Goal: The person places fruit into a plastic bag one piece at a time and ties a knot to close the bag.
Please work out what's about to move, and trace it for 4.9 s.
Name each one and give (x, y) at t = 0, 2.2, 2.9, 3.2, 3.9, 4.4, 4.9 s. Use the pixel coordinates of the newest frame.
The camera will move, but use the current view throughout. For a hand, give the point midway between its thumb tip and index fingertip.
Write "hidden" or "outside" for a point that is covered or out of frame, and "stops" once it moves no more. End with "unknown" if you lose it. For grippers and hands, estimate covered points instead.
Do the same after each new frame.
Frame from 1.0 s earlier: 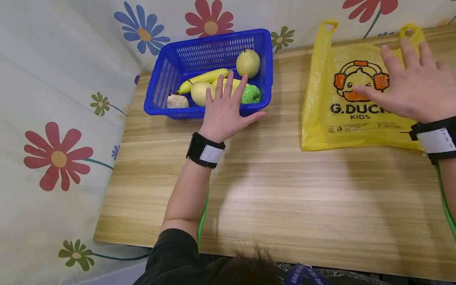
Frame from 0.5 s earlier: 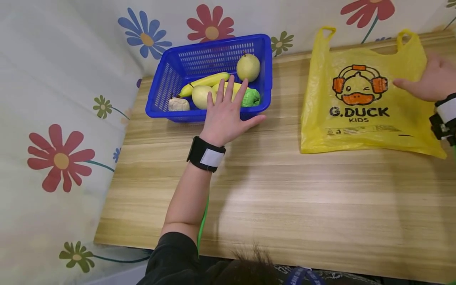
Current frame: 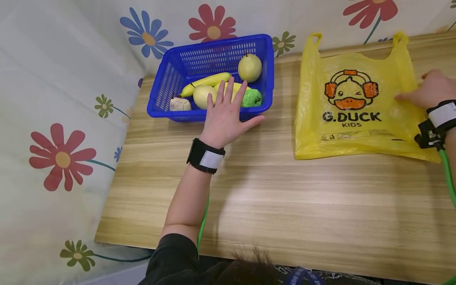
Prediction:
yellow plastic bag with duck print: (358, 105) (339, 111) (343, 120) (365, 111) (365, 120) (346, 117) (335, 114)
left hand: (258, 101) (300, 81) (302, 94) (303, 102) (315, 85) (302, 89) (313, 74)
right hand: (412, 91) (391, 40) (372, 71) (390, 55) (387, 67) (366, 72) (363, 44)

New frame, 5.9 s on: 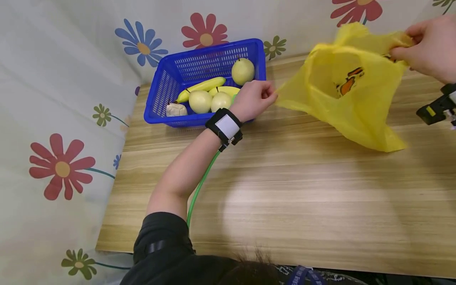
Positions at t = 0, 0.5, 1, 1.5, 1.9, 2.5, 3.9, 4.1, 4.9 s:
yellow plastic bag with duck print: (349, 91) (362, 86) (355, 92) (346, 93) (345, 87) (349, 99) (331, 85) (334, 91) (347, 108)
left hand: (276, 99) (265, 100) (304, 95) (308, 82) (305, 78) (305, 84) (290, 70) (300, 79) (289, 65)

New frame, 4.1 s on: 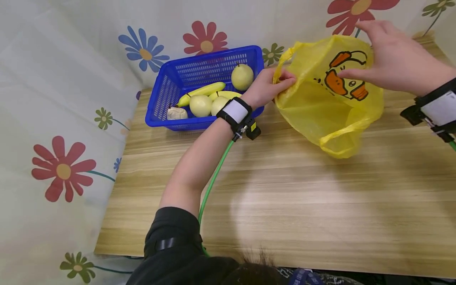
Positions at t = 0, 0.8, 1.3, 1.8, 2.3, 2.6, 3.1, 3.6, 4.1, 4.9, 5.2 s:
yellow plastic bag with duck print: (329, 95) (342, 112) (346, 110) (346, 111) (348, 112) (349, 113) (350, 112) (348, 114) (351, 121) (348, 134) (348, 131)
green bell pepper: (242, 105) (242, 105) (242, 105) (242, 105) (241, 106) (243, 106) (246, 81) (286, 75) (323, 103) (347, 123) (346, 125)
left hand: (297, 84) (287, 70) (258, 72) (255, 83) (255, 103) (253, 106) (256, 80) (292, 73) (330, 101) (352, 121) (347, 116)
right hand: (351, 53) (369, 66) (375, 63) (375, 68) (376, 69) (375, 70) (376, 70) (374, 69) (368, 74) (350, 84) (356, 82)

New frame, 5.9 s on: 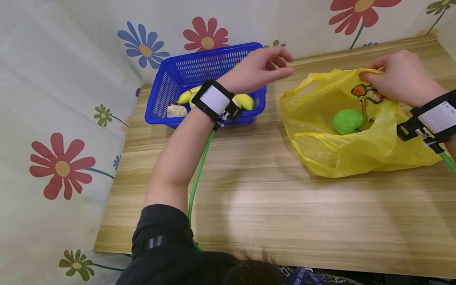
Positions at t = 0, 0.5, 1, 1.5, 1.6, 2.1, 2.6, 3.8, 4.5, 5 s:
pale yellow pear: (243, 74) (243, 74) (247, 73) (247, 78) (248, 77) (246, 77) (246, 61) (326, 108) (337, 111) (337, 105)
left hand: (294, 72) (253, 52) (255, 72) (255, 77) (255, 77) (252, 78) (252, 63) (330, 111) (342, 112) (337, 107)
right hand: (365, 78) (365, 79) (366, 81) (364, 82) (365, 82) (364, 82) (362, 82) (362, 80) (350, 83) (339, 86)

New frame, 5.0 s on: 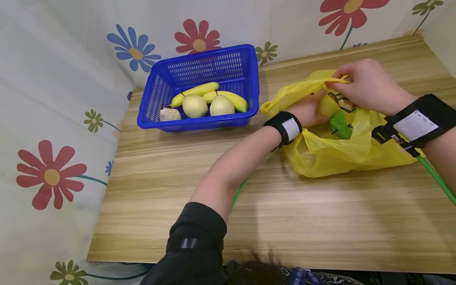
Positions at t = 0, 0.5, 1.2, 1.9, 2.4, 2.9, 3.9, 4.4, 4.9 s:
pale yellow pear: (328, 105) (325, 106) (304, 110) stops
pale yellow pear: (222, 107) (222, 107) (222, 107) (222, 107) (226, 106) (226, 106) (235, 74) (303, 111) (334, 115)
left hand: (329, 107) (328, 107) (272, 94) (231, 88) (235, 101) (235, 100) (244, 76) (311, 111) (339, 115)
right hand: (331, 87) (339, 82) (341, 83) (342, 84) (343, 84) (344, 83) (343, 82) stops

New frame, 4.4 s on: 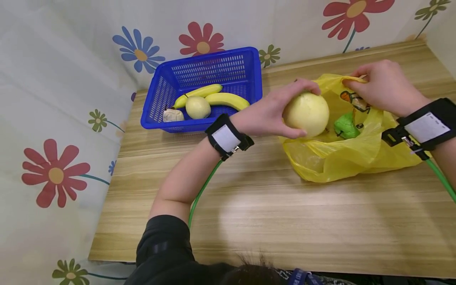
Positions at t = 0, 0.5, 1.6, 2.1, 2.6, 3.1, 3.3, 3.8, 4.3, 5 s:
yellow plastic bag with duck print: (342, 132) (344, 132) (341, 132) (340, 132) (340, 132) (339, 132) (339, 132) (340, 132) (342, 127) (344, 123)
pale yellow pear: (306, 114) (337, 118) (339, 110) (334, 110) stops
yellow banana: (227, 99) (227, 99) (227, 99) (227, 99) (227, 99) (227, 99) (227, 99) (236, 100) (233, 61) (274, 35)
left hand: (314, 114) (342, 118) (341, 110) (311, 125) (240, 82) (239, 75) (244, 91) (237, 103) (234, 69) (290, 39)
right hand: (348, 84) (346, 82) (345, 83) (343, 85) (346, 86) (344, 86) (344, 86) (345, 85) (348, 75) (351, 67)

